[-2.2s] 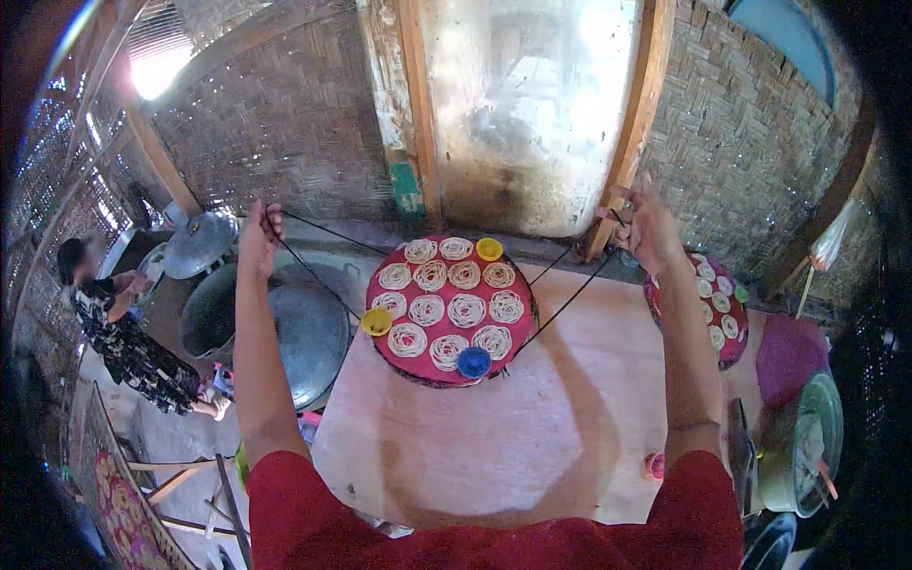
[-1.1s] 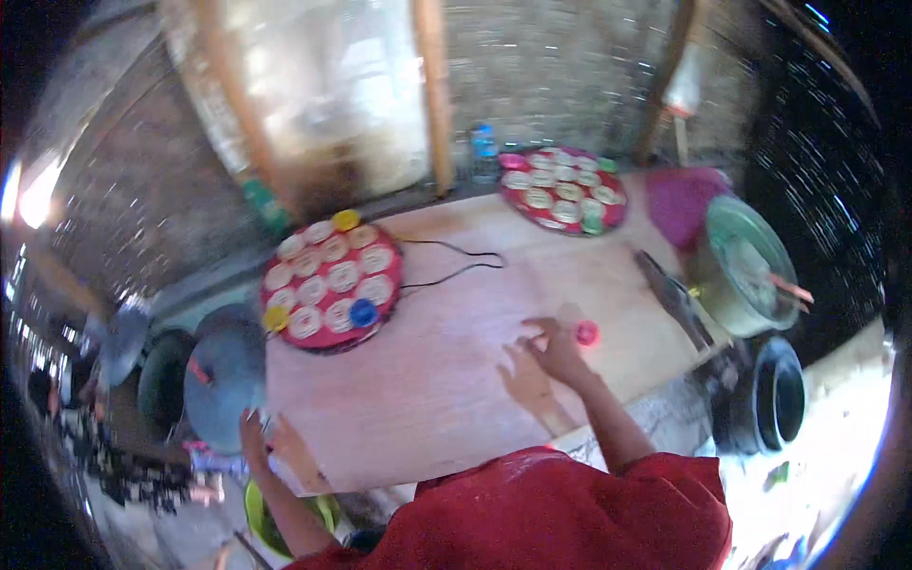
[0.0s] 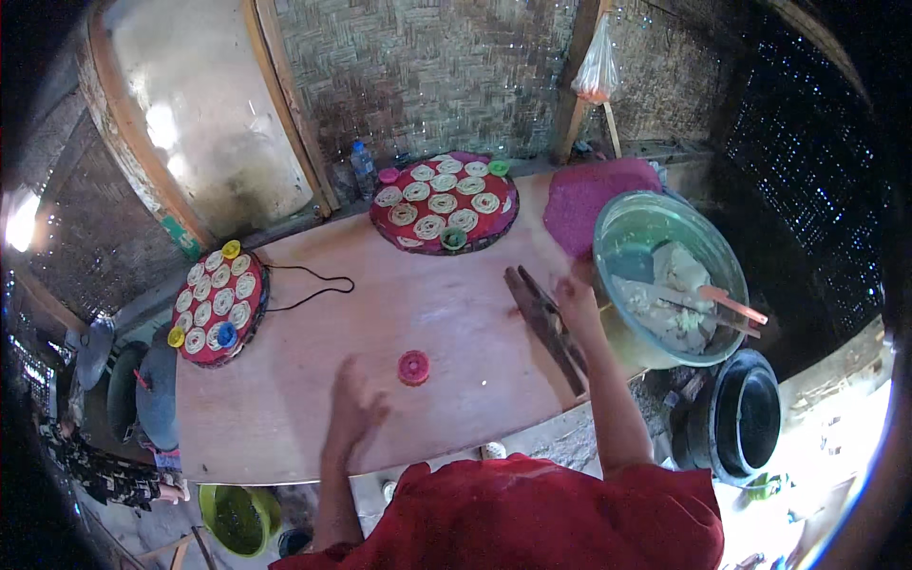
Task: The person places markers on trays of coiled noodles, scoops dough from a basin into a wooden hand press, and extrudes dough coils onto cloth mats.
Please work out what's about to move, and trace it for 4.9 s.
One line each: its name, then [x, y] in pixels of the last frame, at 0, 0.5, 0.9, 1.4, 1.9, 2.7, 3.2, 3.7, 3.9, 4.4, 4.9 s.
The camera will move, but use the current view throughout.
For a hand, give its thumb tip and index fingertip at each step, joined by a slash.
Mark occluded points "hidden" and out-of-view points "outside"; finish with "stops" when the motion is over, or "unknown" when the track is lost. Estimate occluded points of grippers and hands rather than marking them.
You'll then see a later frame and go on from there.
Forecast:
small pink marker cup: [413, 368] [335, 403] [248, 431] [248, 423] stops
round pink mat with printed lettering: hidden hidden [421, 274] [414, 322] [408, 368] [405, 359] stops
plain round pink mat: [591, 202] [600, 191] [427, 246] [396, 353] [450, 243] [571, 206] [561, 214] stops
wooden press half with brass barrel: [554, 322] [554, 322] [554, 322] [554, 322] [554, 322] [554, 322] [554, 322] [472, 363] [398, 373] [366, 387] [357, 385]
wooden press half with white plunger: [542, 328] [542, 328] [542, 328] [542, 328] [542, 328] [542, 328] [542, 328] [487, 341] [411, 346] [368, 372] [358, 370]
left hand: [376, 393]/[357, 362] [343, 401]/[334, 390] [255, 426]/[243, 420] [258, 418]/[238, 413] [269, 411]/[244, 407] [467, 425]/[457, 386] [471, 403]/[463, 370] [364, 299]/[400, 277] [282, 279]/[322, 278] [275, 354]/[296, 361] [263, 352]/[282, 361]
right hand: [553, 285]/[553, 282] [569, 219]/[571, 226] [441, 338]/[443, 324] [450, 418]/[448, 411] [553, 233]/[550, 237] [546, 226]/[551, 230] [547, 342]/[568, 302] [542, 386]/[514, 384] [484, 352]/[461, 385] [394, 362]/[437, 392] [383, 362]/[426, 382]

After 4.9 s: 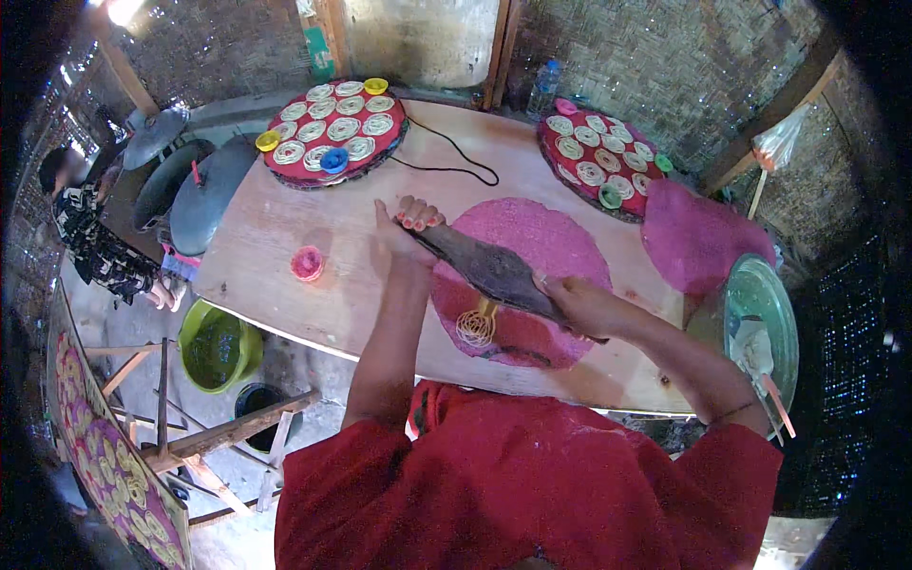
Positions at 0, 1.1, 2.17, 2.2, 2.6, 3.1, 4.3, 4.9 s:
wooden press half with brass barrel: [487, 284] [469, 290] [443, 280] [441, 281] [476, 271] [463, 339] [286, 320] [466, 319]
wooden press half with white plunger: [494, 268] [475, 278] [448, 269] [446, 270] [487, 262] [471, 323] [280, 307] [469, 303]
left hand: [376, 198]/[398, 217] [355, 202]/[371, 226] [311, 194]/[327, 218] [307, 190]/[323, 215] [324, 112]/[350, 161] [478, 345]/[484, 307] [309, 314]/[303, 321] [485, 325]/[476, 305]
right hand: [537, 275]/[549, 316] [518, 285]/[519, 310] [467, 369]/[463, 336] [472, 371]/[469, 341] [587, 312]/[551, 302] [580, 316]/[566, 309] [513, 316]/[500, 312] [571, 282]/[571, 287]

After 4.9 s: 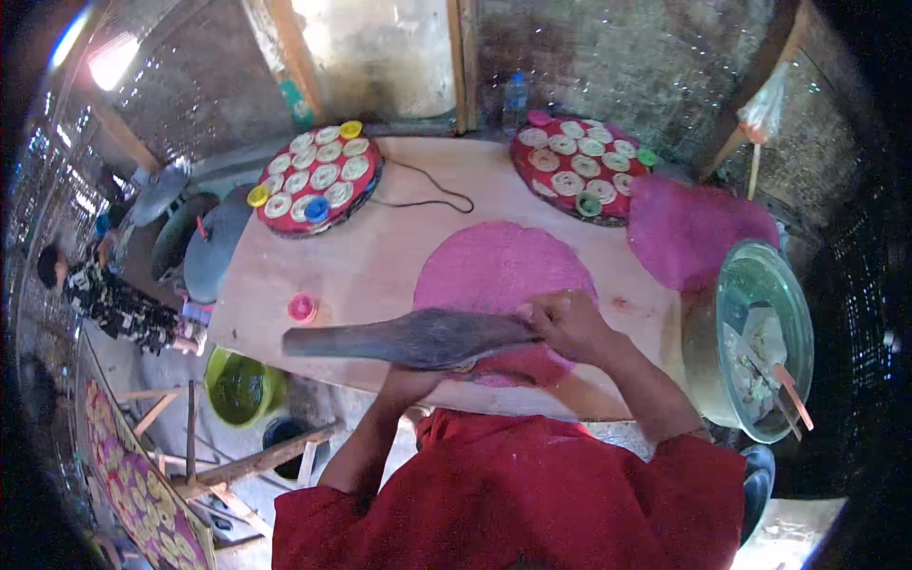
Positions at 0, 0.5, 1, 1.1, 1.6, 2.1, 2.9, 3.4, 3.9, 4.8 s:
wooden press half with brass barrel: [430, 352] [632, 303] [571, 213] [591, 213] [416, 115] [267, 131] [629, 218] [752, 283] [767, 250] [777, 228]
wooden press half with white plunger: [433, 336] [641, 379] [797, 305] [790, 276] [521, 193] [354, 223] [557, 214] [698, 221] [692, 211] [693, 207]
dough knife with wooden handle: [774, 396] [774, 396] [774, 396] [774, 396] [754, 380] [757, 351] [770, 391] [820, 356] [812, 339] [790, 322]
left hand: [455, 354]/[448, 335] [596, 361]/[607, 332] [602, 253]/[603, 234] [625, 245]/[626, 221] [423, 137]/[445, 119] [272, 159]/[280, 152] [650, 223]/[661, 192] [756, 279]/[766, 261] [774, 271]/[780, 246] [781, 232]/[780, 209]
right hand: [528, 307]/[533, 309] [623, 364]/[611, 272] [867, 255]/[868, 252] [858, 289]/[854, 289] [775, 404]/[783, 388] [771, 369]/[765, 351] [778, 395]/[773, 385] [820, 376]/[815, 361] [804, 381]/[813, 353] [766, 360]/[777, 333]

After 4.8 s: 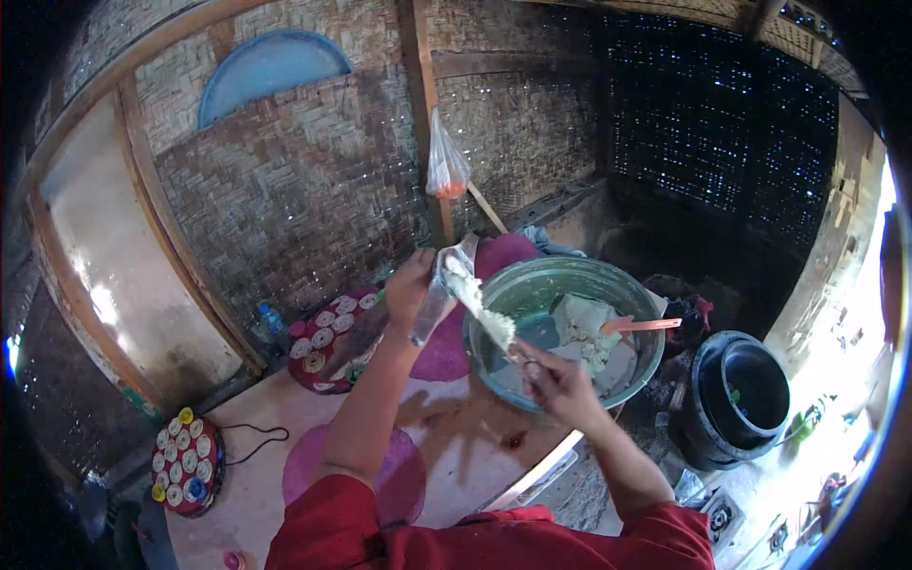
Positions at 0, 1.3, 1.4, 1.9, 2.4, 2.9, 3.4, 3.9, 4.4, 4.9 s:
wooden press half with brass barrel: [449, 278] [294, 481] [303, 484] [278, 490] [288, 495] [274, 494] [278, 494] [271, 503] [277, 462] [271, 458]
wooden press half with white plunger: [363, 342] [282, 432] [275, 442] [299, 432] [279, 470] [266, 474] [270, 476] [265, 485] [271, 448] [265, 444]
dough knife with wooden handle: [502, 335] [461, 423] [461, 423] hidden hidden hidden hidden hidden hidden hidden
left hand: [456, 275]/[439, 263] [323, 487]/[305, 472] [332, 488]/[321, 477] [193, 467]/[207, 432] [220, 484]/[228, 470] [203, 487]/[211, 476] [210, 488]/[217, 481] [199, 496]/[208, 485] [213, 462]/[222, 456] [208, 458]/[216, 452]
right hand: [535, 366]/[526, 339] [301, 452]/[291, 407] [301, 467]/[286, 420] [336, 429]/[349, 476] [288, 454]/[320, 482] [278, 455]/[317, 479] [287, 461]/[324, 481] [284, 467]/[314, 491] [281, 433]/[317, 450] [278, 429]/[315, 441]

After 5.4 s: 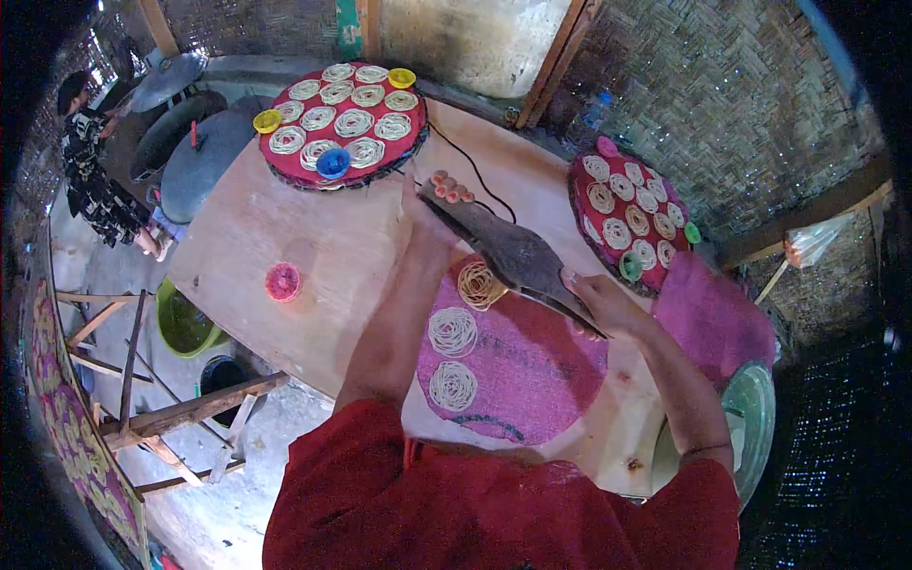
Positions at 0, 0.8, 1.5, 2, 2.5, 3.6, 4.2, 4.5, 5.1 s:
wooden press half with brass barrel: [509, 269] [540, 249] [532, 237] [543, 245] [554, 247] [675, 364] [695, 238] [626, 281] [659, 320]
wooden press half with white plunger: [520, 254] [552, 234] [543, 223] [552, 233] [585, 226] [768, 509] [683, 357] [624, 358] [651, 377]
left hand: [406, 168]/[431, 181] [448, 154]/[476, 164] [444, 138]/[468, 152] [456, 148]/[479, 166] [513, 228]/[518, 198] [663, 399]/[681, 376] [679, 297]/[695, 267] [633, 312]/[636, 267] [656, 359]/[671, 325]
right hand: [563, 272]/[569, 311] [594, 246]/[594, 290] [591, 243]/[595, 288] [591, 254]/[594, 294] [663, 285]/[637, 300] unknown

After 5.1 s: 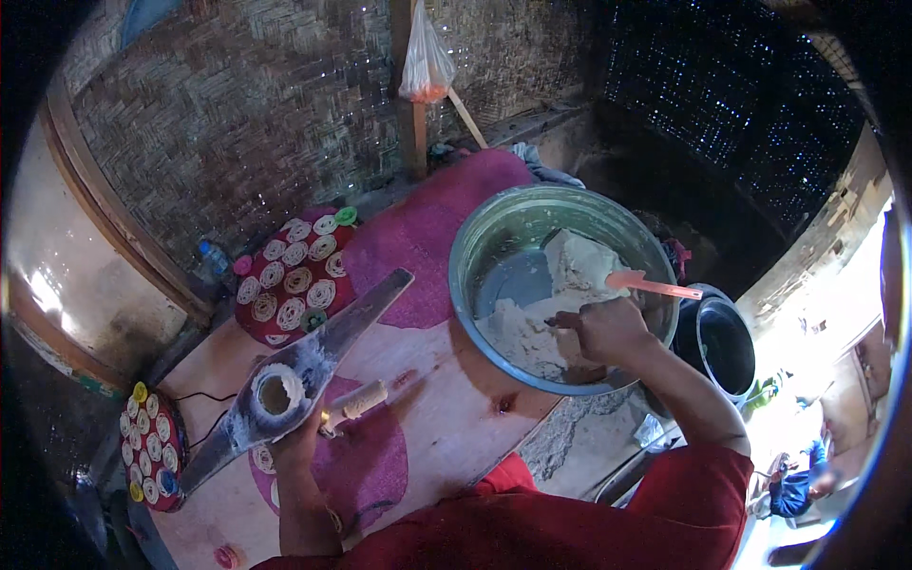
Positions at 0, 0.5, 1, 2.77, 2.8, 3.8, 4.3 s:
wooden press half with brass barrel: [278, 393] [441, 313] [549, 273] [514, 210] [507, 207] [182, 313] [252, 414]
wooden press half with white plunger: [339, 412] [313, 324] [405, 284] [386, 288] [380, 289] [352, 423] [396, 450]
dough knife with wooden handle: [561, 323] [621, 332] [591, 275] [554, 275] [552, 276] [588, 333] [588, 333]
left hand: [322, 401]/[296, 376] [433, 306]/[425, 281] [543, 277]/[538, 248] [534, 222]/[524, 201] [527, 216]/[515, 194] [220, 329]/[222, 302] [268, 419]/[268, 402]
right hand: [578, 340]/[562, 322] [657, 334]/[643, 323] [636, 317]/[620, 279] [591, 307]/[593, 274] [594, 316]/[595, 282] [499, 456]/[480, 423] [457, 493]/[440, 458]

